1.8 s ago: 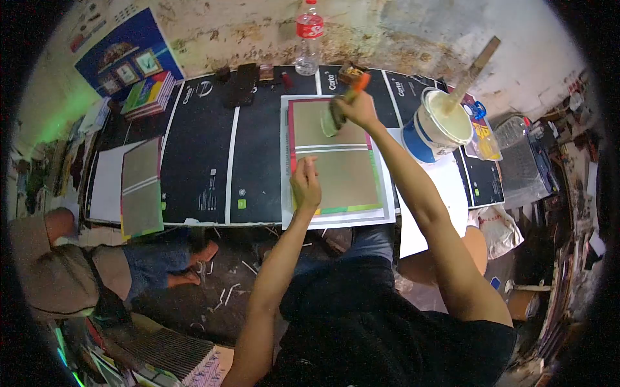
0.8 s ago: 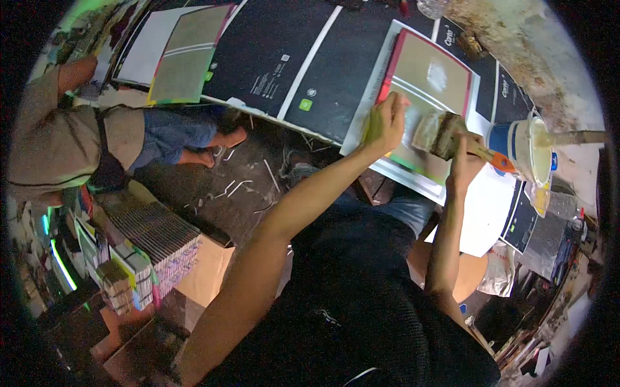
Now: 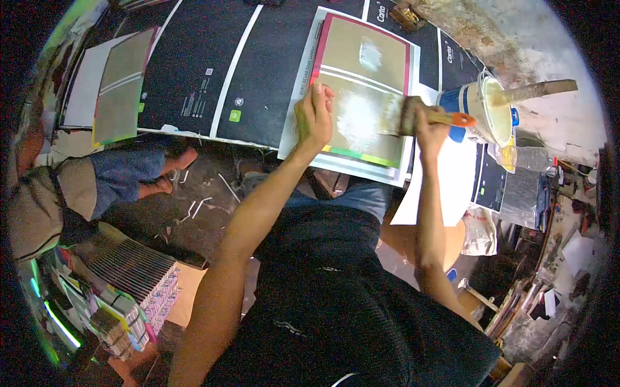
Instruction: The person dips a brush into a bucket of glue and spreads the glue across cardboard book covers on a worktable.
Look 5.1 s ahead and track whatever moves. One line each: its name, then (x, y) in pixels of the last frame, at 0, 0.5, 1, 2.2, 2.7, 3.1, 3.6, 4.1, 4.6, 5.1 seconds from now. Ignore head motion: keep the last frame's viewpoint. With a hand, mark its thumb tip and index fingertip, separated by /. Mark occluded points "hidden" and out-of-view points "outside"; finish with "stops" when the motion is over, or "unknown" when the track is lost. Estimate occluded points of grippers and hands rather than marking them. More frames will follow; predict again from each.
wide glue brush with orange-tipped handle: (423, 116) (388, 141) (464, 157) (419, 90) (390, 46) (408, 14) (419, 26) (440, 63) (450, 88) (440, 126)
left hand: (317, 83)/(332, 98) (293, 85)/(317, 91) (301, 83)/(324, 89) (317, 82)/(327, 93) (323, 83)/(328, 94) stops
right hand: (418, 109)/(423, 111) (393, 150)/(375, 144) (450, 160)/(450, 150) (411, 79)/(418, 85) (383, 44)/(391, 40) (403, 15)/(406, 12) (408, 26)/(415, 18) (428, 53)/(432, 56) (435, 81)/(442, 82) (430, 114)/(436, 120)

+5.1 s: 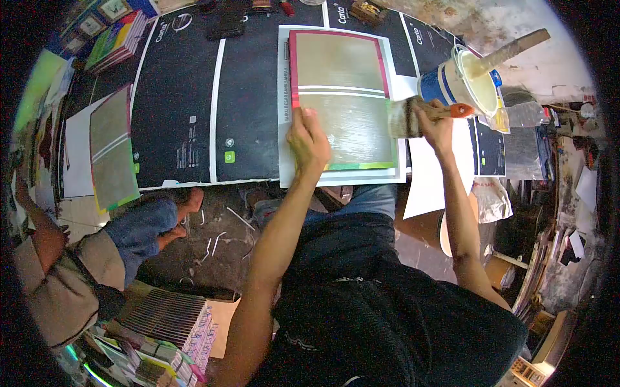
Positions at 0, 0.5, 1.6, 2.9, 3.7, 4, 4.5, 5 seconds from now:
wide glue brush with orange-tipped handle: (427, 115) (444, 141) (379, 7) outside (389, 13) (414, 44) (388, 81) (394, 56)
left hand: (306, 109)/(312, 114) (305, 108)/(315, 117) (311, 108)/(318, 118) (312, 114)/(318, 120) (315, 110)/(319, 117) (315, 115)/(314, 121) outside/(305, 18) (347, 17)/(324, 30)
right hand: (414, 106)/(422, 110) (428, 130)/(434, 136) (374, 20)/(377, 13) (303, 6)/outside (377, 17)/(384, 16) (400, 39)/(397, 39) (391, 80)/(390, 70) (377, 63)/(382, 54)

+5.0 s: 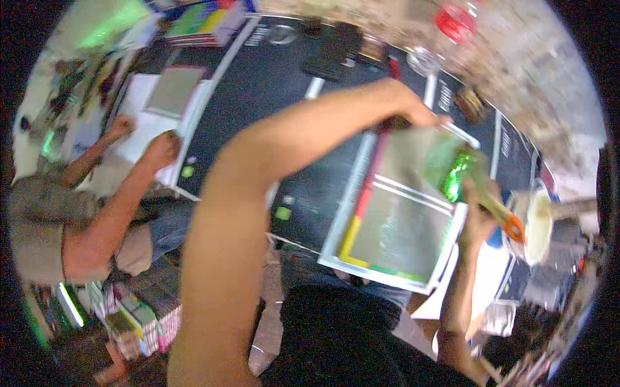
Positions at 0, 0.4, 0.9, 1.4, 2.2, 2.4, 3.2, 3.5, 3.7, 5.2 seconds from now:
wide glue brush with orange-tipped handle: (479, 191) (370, 181) (387, 212) (397, 240) (346, 261) (370, 268) (364, 308) (365, 287) (371, 298) (482, 280)
left hand: (455, 126)/(425, 119) (447, 121)/(425, 115) (445, 121)/(423, 117) (445, 125)/(420, 120) (450, 133)/(422, 121) (446, 134)/(415, 115) (445, 129)/(425, 119) (442, 130)/(419, 112) (445, 128)/(419, 111) (367, 274)/(357, 247)
right hand: (460, 192)/(468, 182) (385, 191)/(380, 170) (381, 214)/(381, 195) (394, 237)/(392, 218) (354, 266)/(349, 249) (373, 270)/(370, 254) (370, 303)/(364, 285) (366, 294)/(361, 275) (377, 298)/(374, 278) (481, 274)/(481, 267)

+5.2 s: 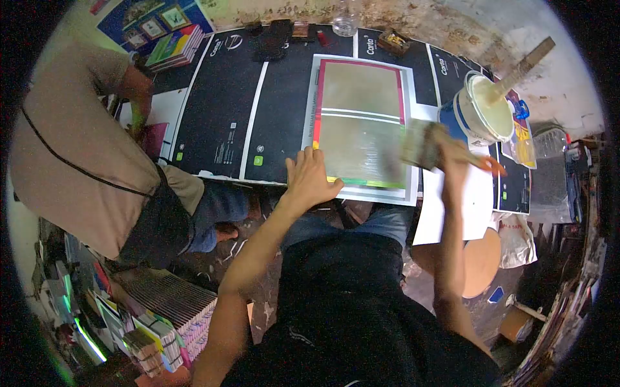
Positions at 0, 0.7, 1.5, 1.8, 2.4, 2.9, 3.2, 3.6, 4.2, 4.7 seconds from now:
wide glue brush with orange-tipped handle: (447, 153) (427, 125) (430, 100) (387, 140) (417, 111) (462, 171) (405, 162) (472, 153) (445, 104) (410, 55)
left hand: (336, 180)/(319, 158) (325, 172)/(300, 143) (348, 175)/(320, 146) (348, 173)/(319, 145) (336, 180)/(317, 151) (329, 177)/(322, 153) (331, 175)/(324, 155) (345, 170)/(329, 141) (362, 174)/(335, 143) (374, 178)/(365, 153)
right hand: (440, 144)/(441, 143) (423, 117)/(428, 119) (424, 104)/(422, 93) (384, 147)/(376, 140) (403, 109)/(410, 111) (450, 161)/(455, 169) (404, 159)/(412, 163) (458, 139)/(465, 142) (429, 103)/(437, 105) (404, 59)/(408, 53)

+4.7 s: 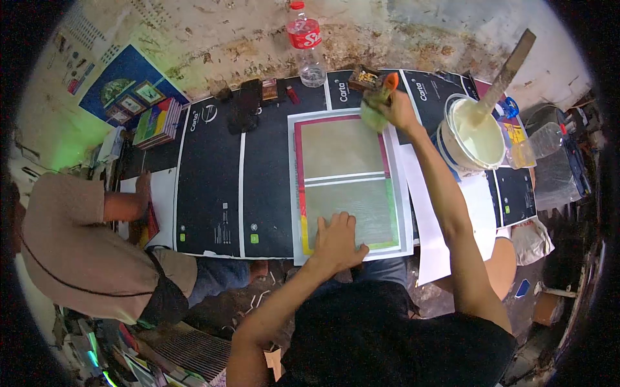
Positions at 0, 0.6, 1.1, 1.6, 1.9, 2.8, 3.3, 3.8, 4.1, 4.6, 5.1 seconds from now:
wide glue brush with orange-tipped handle: (382, 99) (320, 112) (293, 97) (304, 164) (331, 154) (372, 214) (437, 163) (379, 108) (371, 151) (406, 222) (517, 303)
cardboard book cover with pink, yellow and green edges: (346, 180) (346, 180) (346, 180) (346, 180) (346, 180) (343, 179) (329, 177) (327, 178) (325, 180) (327, 177) (265, 184)
left hand: (363, 246)/(350, 222) (360, 242)/(348, 218) (360, 242)/(347, 218) (334, 237)/(314, 214) (335, 239)/(315, 212) (310, 179)/(300, 184) (294, 177)/(289, 181) (292, 178)/(289, 181) (291, 177)/(287, 181) (293, 180)/(291, 184) (233, 184)/(228, 186)
right hand: (376, 106)/(379, 98) (319, 115)/(317, 107) (294, 107)/(297, 96) (301, 166)/(307, 157) (320, 158)/(330, 155) (384, 215)/(374, 215) (428, 168)/(435, 170) (378, 107)/(383, 104) (364, 147)/(374, 124) (400, 218)/(408, 189) (523, 288)/(532, 280)

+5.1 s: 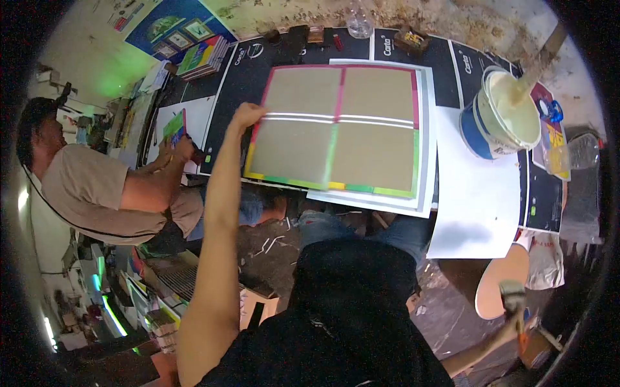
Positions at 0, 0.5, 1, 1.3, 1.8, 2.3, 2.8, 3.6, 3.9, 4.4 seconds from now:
wide glue brush with orange-tipped handle: (517, 314) (547, 281) (556, 239) (551, 194) (568, 214) (554, 186) (396, 129) (390, 134) stops
cardboard book cover with pink, yellow and green edges: (297, 120) (272, 126) stops
left hand: (266, 112)/(261, 115) (245, 130)/(238, 123) (262, 242)/(258, 238) (222, 209)/(216, 200) (189, 199)/(197, 187) (189, 184)/(199, 172) (314, 150)/(307, 139) (348, 152)/(336, 138) stops
right hand: (528, 299)/(539, 295) (551, 287)/(558, 277) (559, 230)/(558, 210) (555, 181)/(553, 165) (573, 212)/(574, 197) (556, 182)/(556, 166) (390, 133)/(394, 124) (377, 142)/(380, 132) stops

